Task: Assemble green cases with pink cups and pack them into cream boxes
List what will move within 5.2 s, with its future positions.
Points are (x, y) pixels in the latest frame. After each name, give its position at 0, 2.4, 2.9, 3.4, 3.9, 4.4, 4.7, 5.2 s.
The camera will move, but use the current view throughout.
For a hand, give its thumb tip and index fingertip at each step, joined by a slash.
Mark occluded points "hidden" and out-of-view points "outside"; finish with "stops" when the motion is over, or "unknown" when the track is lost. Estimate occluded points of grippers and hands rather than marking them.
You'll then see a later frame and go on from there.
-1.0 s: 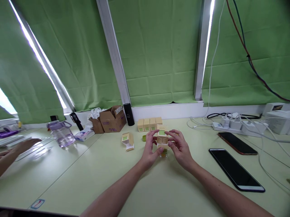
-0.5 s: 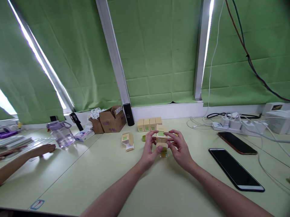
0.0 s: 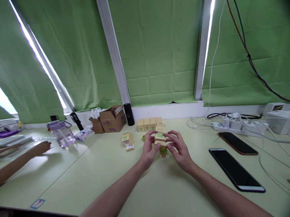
cream cardboard box with green label: (160, 135) (161, 133) (161, 131) (159, 129) (153, 132) (152, 135) (156, 139) (162, 147)
assembled green and clear case: (163, 152) (163, 152) (163, 152) (163, 152) (163, 150) (163, 150) (168, 145) (171, 144)
left hand: (160, 143)/(156, 134) (161, 141)/(157, 136) (159, 142)/(158, 133) (157, 140)/(153, 131) (156, 136)/(152, 133) (154, 137)/(149, 133) (156, 141)/(153, 135) (161, 152)/(160, 141)
right hand: (169, 144)/(164, 135) (168, 142)/(163, 138) (167, 142)/(164, 134) (165, 148)/(163, 133) (165, 152)/(158, 139) (166, 154)/(161, 145) (170, 148)/(167, 139) (173, 147)/(170, 139)

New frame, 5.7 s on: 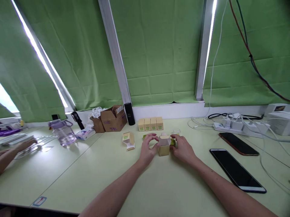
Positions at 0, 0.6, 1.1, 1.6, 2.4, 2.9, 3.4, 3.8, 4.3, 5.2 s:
cream cardboard box with green label: (164, 147) (164, 148) (161, 150) (163, 151) (164, 152) stops
assembled green and clear case: (173, 143) (173, 143) (171, 144) (172, 144) (175, 137) (172, 133) (166, 139) (166, 140) (165, 146) (164, 149)
right hand: (173, 146)/(171, 138) (172, 146)/(171, 138) (173, 147)/(171, 137) (174, 146)/(171, 137) (174, 139)/(174, 132) (172, 135)/(174, 127) (168, 141)/(168, 130) (169, 143)/(168, 132) (169, 150)/(166, 144) (166, 145)/(166, 149)

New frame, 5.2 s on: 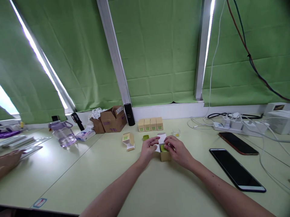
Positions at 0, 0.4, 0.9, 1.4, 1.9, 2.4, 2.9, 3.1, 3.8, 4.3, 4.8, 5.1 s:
left hand: (157, 148)/(160, 139) (158, 148)/(161, 139) (158, 147)/(161, 139) (158, 145)/(161, 139) (164, 144)/(160, 139) (165, 146)/(160, 139) (165, 147)/(160, 140) (165, 147)/(160, 140) (165, 147)/(159, 139) (164, 146)/(159, 141) (164, 147)/(160, 145) (164, 147)/(160, 145)
right hand: (166, 146)/(166, 149) (166, 146)/(165, 149) (168, 143)/(166, 146) (172, 138)/(171, 138) (172, 141)/(172, 137) (175, 145)/(172, 137) (173, 145)/(171, 136) (170, 144)/(169, 137) (167, 146)/(168, 139) stops

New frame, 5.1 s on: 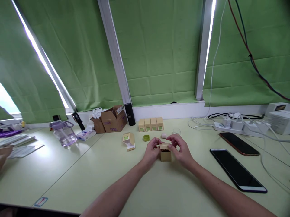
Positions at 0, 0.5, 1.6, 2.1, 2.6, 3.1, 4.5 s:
left hand: (165, 146)/(161, 145) (162, 142)/(161, 143) (163, 147)/(162, 143) (164, 149)/(162, 143) (161, 144)/(160, 143) (158, 143)/(159, 139) (156, 150)/(160, 148)
right hand: (169, 145)/(167, 141) (169, 149)/(167, 147) (169, 152)/(169, 153) (170, 153)/(170, 156) (172, 150)/(167, 146) (171, 152)/(165, 144) (176, 150)/(171, 147)

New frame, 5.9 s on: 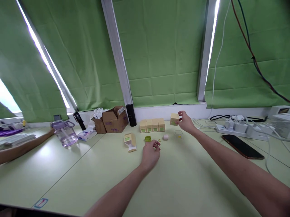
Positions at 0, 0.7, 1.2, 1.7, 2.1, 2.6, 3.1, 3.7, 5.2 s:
cream cardboard box with green label: (174, 119) (170, 127) (168, 126) (167, 124) (167, 123) (169, 123) stops
green case shell: (148, 139) (148, 139) (148, 139) (148, 139) (148, 139) (148, 139) (148, 139) (149, 139) (166, 142)
left hand: (156, 149)/(160, 147) (157, 149)/(161, 147) (157, 150)/(161, 148) (157, 150)/(161, 148) (157, 150)/(162, 148) (158, 149)/(162, 148) (149, 142)/(147, 134) (148, 142)/(148, 134) (162, 148)/(164, 137)
right hand: (177, 122)/(178, 114) (173, 128)/(173, 124) (172, 129)/(171, 128) unknown

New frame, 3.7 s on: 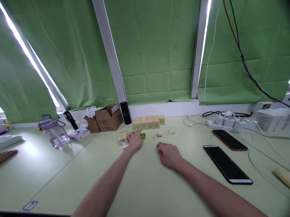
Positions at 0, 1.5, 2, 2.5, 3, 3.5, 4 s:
green case shell: (143, 136) (158, 139) (158, 138) (159, 137) (161, 138) (159, 139) (154, 138)
left hand: (141, 140)/(142, 132) (154, 144)/(155, 134) (155, 142)/(155, 135) (156, 140)/(157, 138) (155, 141)/(155, 135) (154, 144)/(159, 133) (153, 142)/(154, 133)
right hand: (161, 152)/(159, 149) (162, 144)/(161, 134) (162, 141)/(162, 134) (160, 144)/(161, 134) (161, 143)/(162, 135) stops

